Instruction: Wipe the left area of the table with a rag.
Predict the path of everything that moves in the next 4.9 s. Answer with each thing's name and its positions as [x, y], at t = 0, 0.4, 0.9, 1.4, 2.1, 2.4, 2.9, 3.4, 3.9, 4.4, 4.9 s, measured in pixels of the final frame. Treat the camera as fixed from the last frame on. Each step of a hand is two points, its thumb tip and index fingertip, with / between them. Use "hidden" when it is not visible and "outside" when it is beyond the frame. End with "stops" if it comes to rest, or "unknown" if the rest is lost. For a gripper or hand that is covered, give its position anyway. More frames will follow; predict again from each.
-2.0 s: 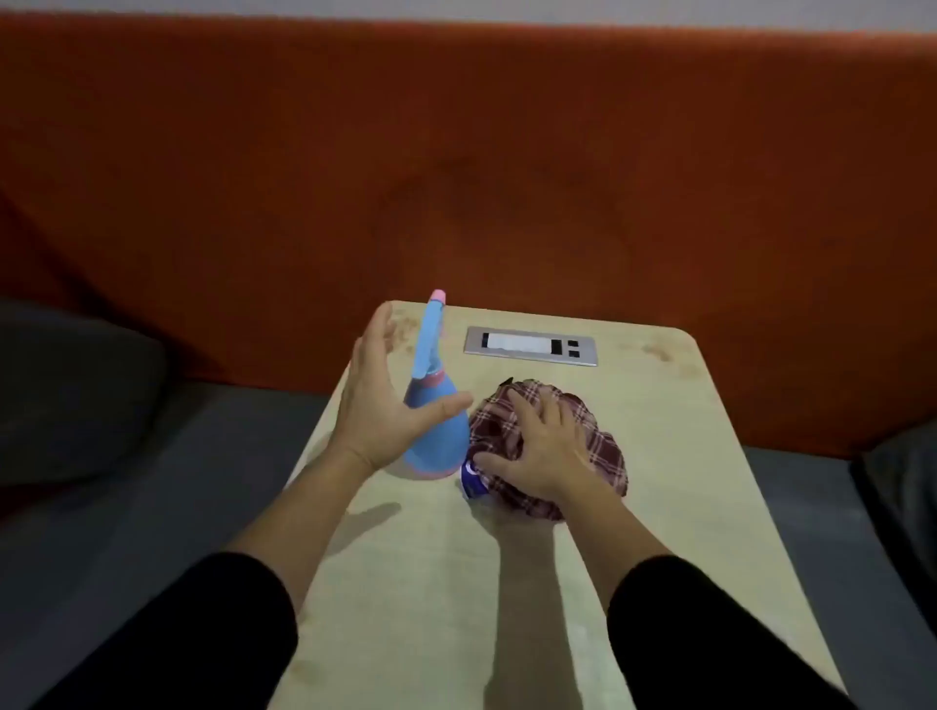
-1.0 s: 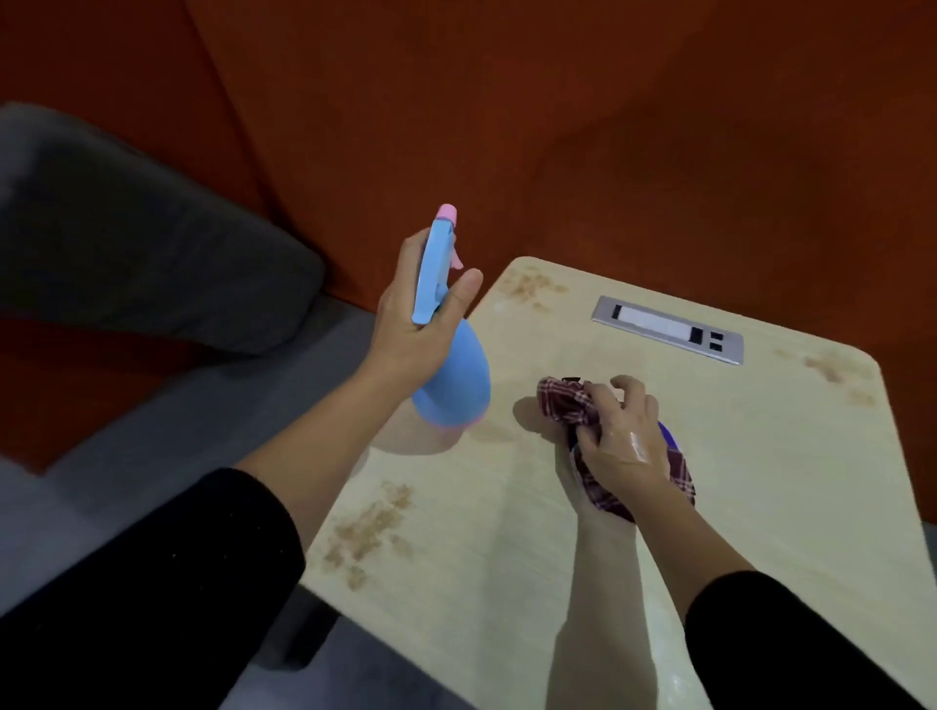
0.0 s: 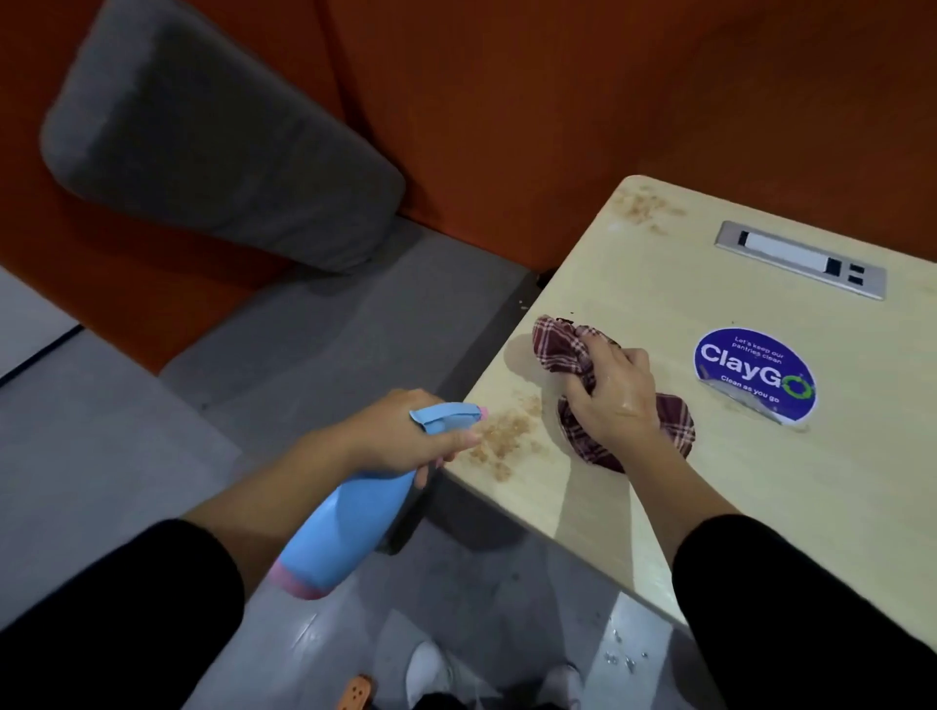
blue spray bottle with pink nozzle: [366, 501] [346, 518] [358, 527] [332, 494] [356, 511] [341, 520] [329, 499] [357, 479] [351, 456] [347, 439] [290, 456]
maroon plaid rag: [608, 395] [611, 402] [610, 411] [583, 429] [499, 467] [563, 405] [464, 457] [516, 404] [467, 445] [432, 463] [505, 409]
left hand: [481, 434]/[450, 455] [469, 466]/[445, 466] [491, 477]/[479, 491] [433, 404]/[444, 380] [416, 386]/[409, 348] [404, 394]/[398, 355] [388, 377]/[382, 343] [420, 359]/[415, 318] [411, 340]/[412, 317] [409, 322]/[405, 294] [356, 342]/[350, 311]
right hand: [571, 370]/[584, 335] [581, 362]/[591, 335] [583, 369]/[592, 342] [542, 406]/[549, 366] [477, 415]/[462, 393] [548, 357]/[551, 340] [432, 425]/[432, 396] [510, 354]/[512, 342] [444, 420]/[452, 390] [410, 419]/[409, 400] [425, 394]/[454, 380]

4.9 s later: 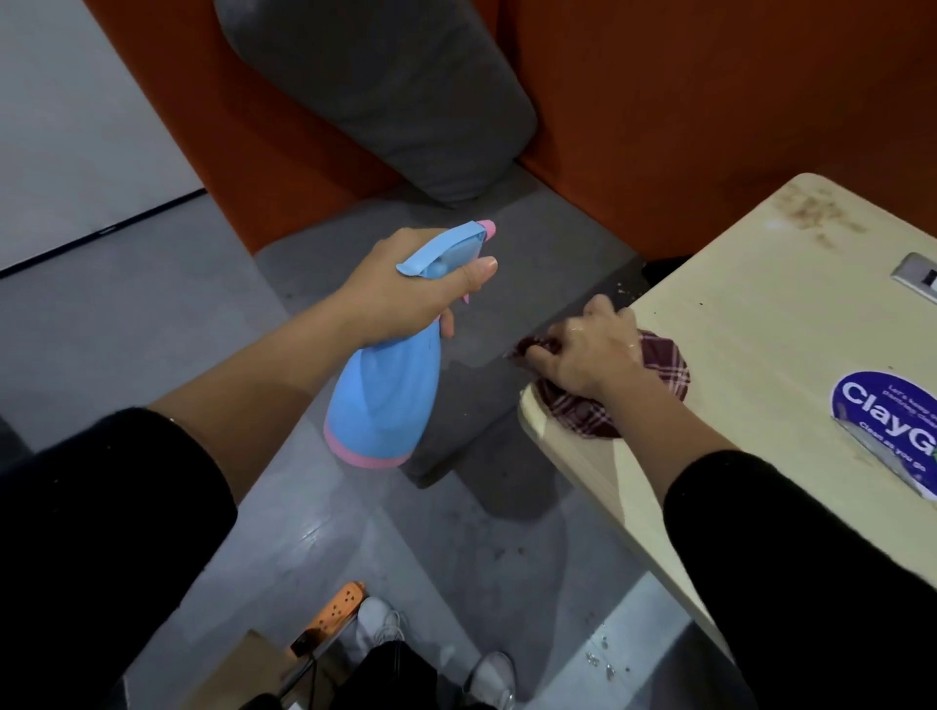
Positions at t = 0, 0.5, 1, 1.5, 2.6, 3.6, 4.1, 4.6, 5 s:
blue spray bottle with pink nozzle: [397, 353] [412, 347] [437, 356] [422, 368] [399, 337] [398, 337] [397, 332] [396, 330] [378, 332]
maroon plaid rag: [608, 381] [540, 419] [605, 443] [554, 407] [519, 356] [488, 402] [555, 439] [525, 408] [619, 326]
left hand: [494, 257]/[497, 223] [509, 246]/[514, 218] [540, 253]/[545, 215] [523, 267]/[528, 229] [490, 238]/[494, 192] [494, 231]/[496, 189] [493, 239]/[498, 192] [495, 240]/[496, 245] [482, 239]/[477, 243]
right hand: [523, 341]/[551, 337] [453, 369]/[491, 392] [564, 485]/[594, 341] [525, 454]/[530, 356] [499, 352]/[510, 351] [446, 405]/[464, 395] [552, 467]/[510, 424] [523, 433]/[523, 422] [591, 320]/[592, 309]

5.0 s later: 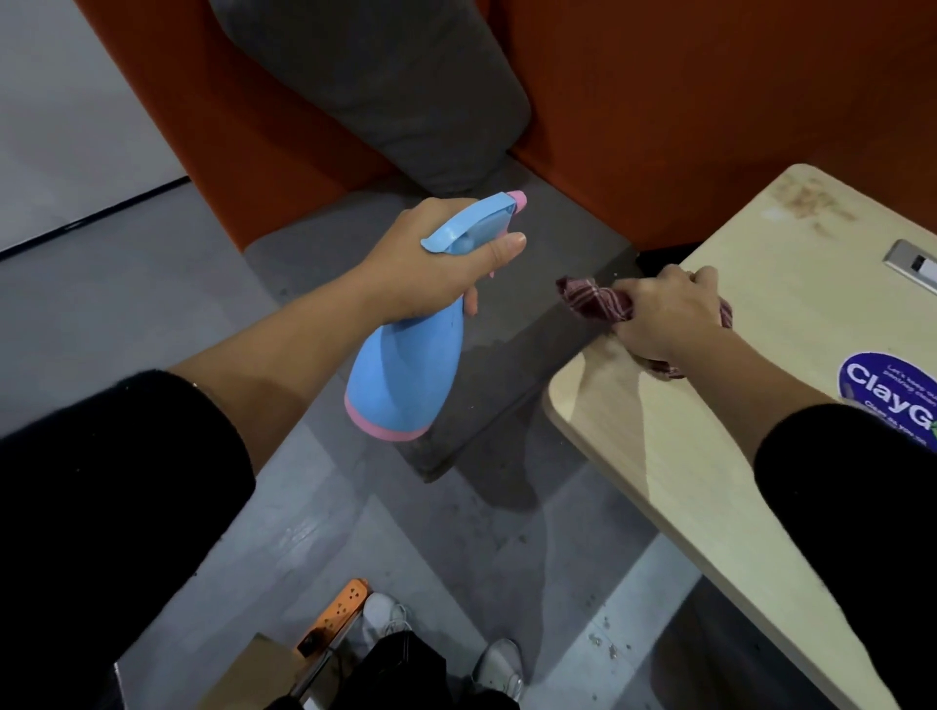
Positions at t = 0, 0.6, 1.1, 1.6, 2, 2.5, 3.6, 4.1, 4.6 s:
blue spray bottle with pink nozzle: [417, 326] [418, 333] [422, 332] [444, 355] [435, 358] [450, 359] [479, 331] [495, 340] [500, 332]
maroon plaid rag: [637, 315] [600, 295] [525, 373] [599, 504] [518, 423] [560, 447] [567, 339] [674, 358] [551, 352]
left hand: [522, 229]/[517, 234] [515, 238]/[503, 249] [519, 236]/[513, 248] [540, 260]/[535, 243] [536, 262]/[538, 226] [547, 267]/[533, 256] [579, 238]/[579, 200] [598, 250]/[606, 209] [596, 241]/[607, 199]
right hand: [609, 309]/[608, 298] [578, 298]/[589, 287] [482, 377]/[526, 378] [608, 538]/[594, 519] [526, 425]/[515, 411] [563, 476]/[549, 468] [557, 372]/[563, 328] [667, 384]/[679, 341] [560, 356]/[564, 332]

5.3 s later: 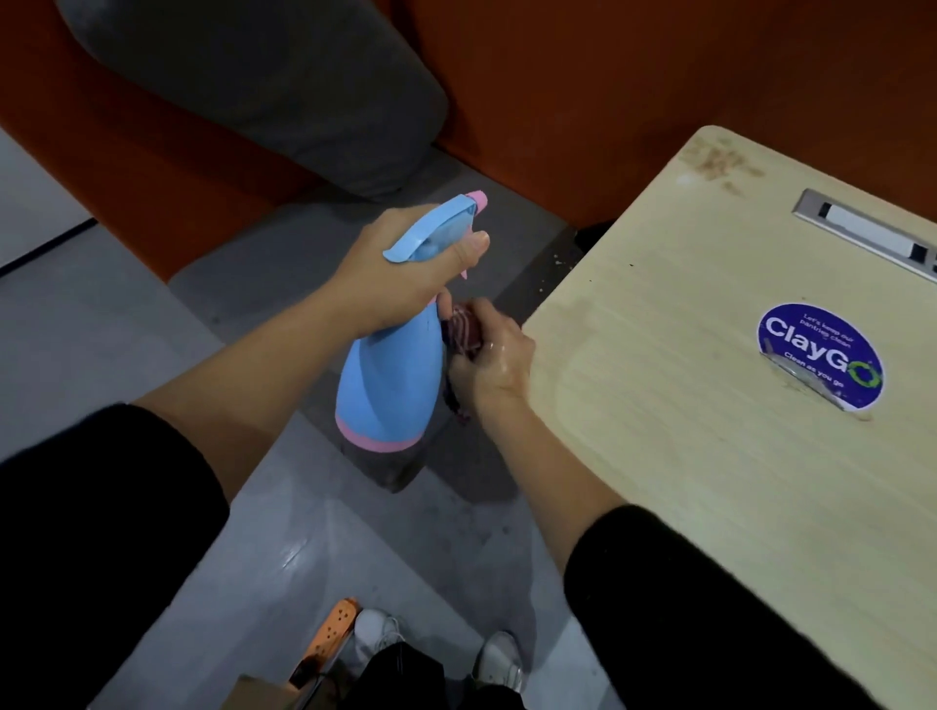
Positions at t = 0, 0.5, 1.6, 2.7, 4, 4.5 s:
blue spray bottle with pink nozzle: [403, 331] [389, 287] [366, 353] [355, 376] [271, 369] [327, 382]
maroon plaid rag: [464, 340] [507, 293] [455, 349] [508, 491] [444, 390] [429, 419]
left hand: [483, 232]/[487, 197] [472, 227]/[474, 191] [448, 239]/[448, 195] [427, 256]/[418, 201] [335, 238]/[333, 192] [402, 255]/[391, 193]
right hand: [454, 343]/[450, 315] [498, 302]/[509, 287] [453, 368]/[448, 339] [532, 496]/[495, 486] [426, 394]/[425, 364] [411, 424]/[437, 408]

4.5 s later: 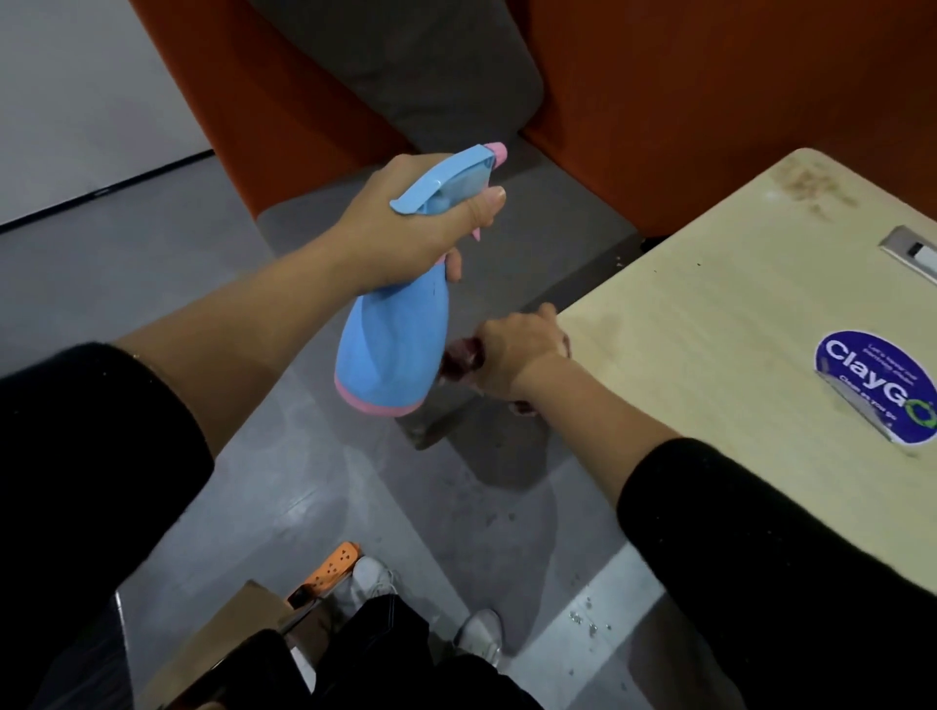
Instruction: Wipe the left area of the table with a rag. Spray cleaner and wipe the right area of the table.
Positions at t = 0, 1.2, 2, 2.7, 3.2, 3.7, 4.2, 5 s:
blue spray bottle with pink nozzle: [406, 291] outside [872, 586] outside outside outside outside outside
maroon plaid rag: [476, 363] outside outside outside outside outside outside outside
left hand: [496, 187]/[497, 134] outside outside outside outside outside outside outside
right hand: [459, 365]/[485, 355] outside outside outside outside outside outside outside

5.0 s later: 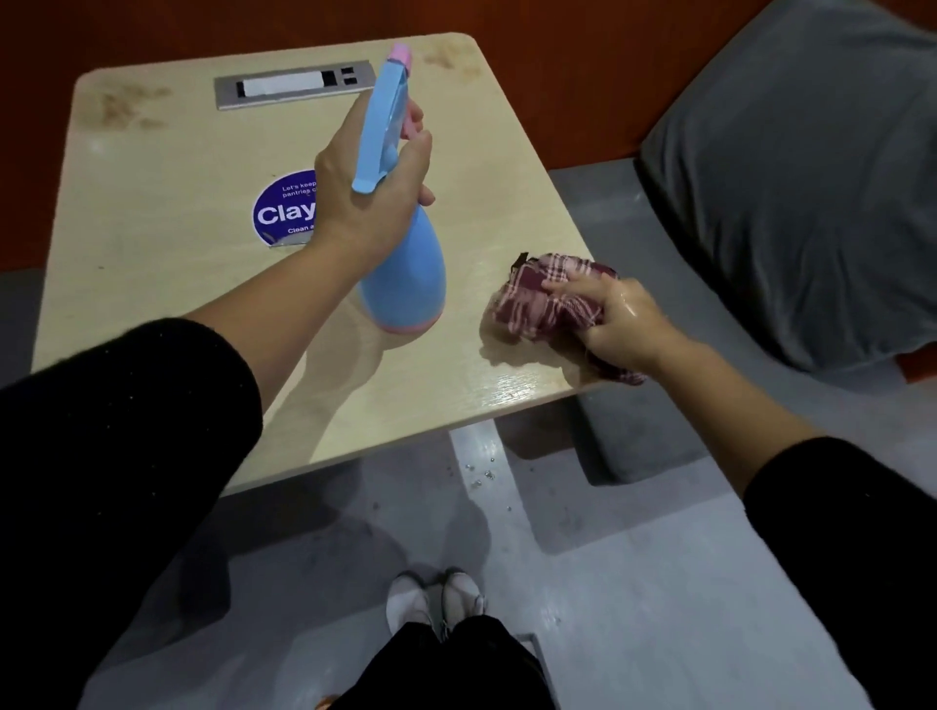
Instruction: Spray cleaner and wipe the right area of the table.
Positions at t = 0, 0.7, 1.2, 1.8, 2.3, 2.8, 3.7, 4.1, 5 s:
blue spray bottle with pink nozzle: [397, 215] [396, 228] [408, 225] [411, 219] [411, 218] [408, 217] [411, 223] [413, 221] [452, 224]
maroon plaid rag: [562, 307] [545, 313] [595, 344] [598, 379] [534, 346] [520, 277] [593, 361] [510, 317] [648, 330]
left hand: [414, 122]/[413, 116] [440, 167]/[413, 133] [459, 156]/[436, 122] [452, 146]/[433, 124] [449, 143]/[434, 123] [453, 179]/[429, 125] [453, 180]/[431, 127] [447, 179]/[430, 122] [499, 185]/[505, 139]
right hand: [571, 330]/[544, 287] [552, 349]/[538, 306] [610, 363]/[598, 313] [588, 417]/[593, 378] [510, 387]/[513, 341] [472, 305]/[475, 243] [606, 399]/[599, 341] [494, 354]/[520, 297] [651, 320]/[654, 304]

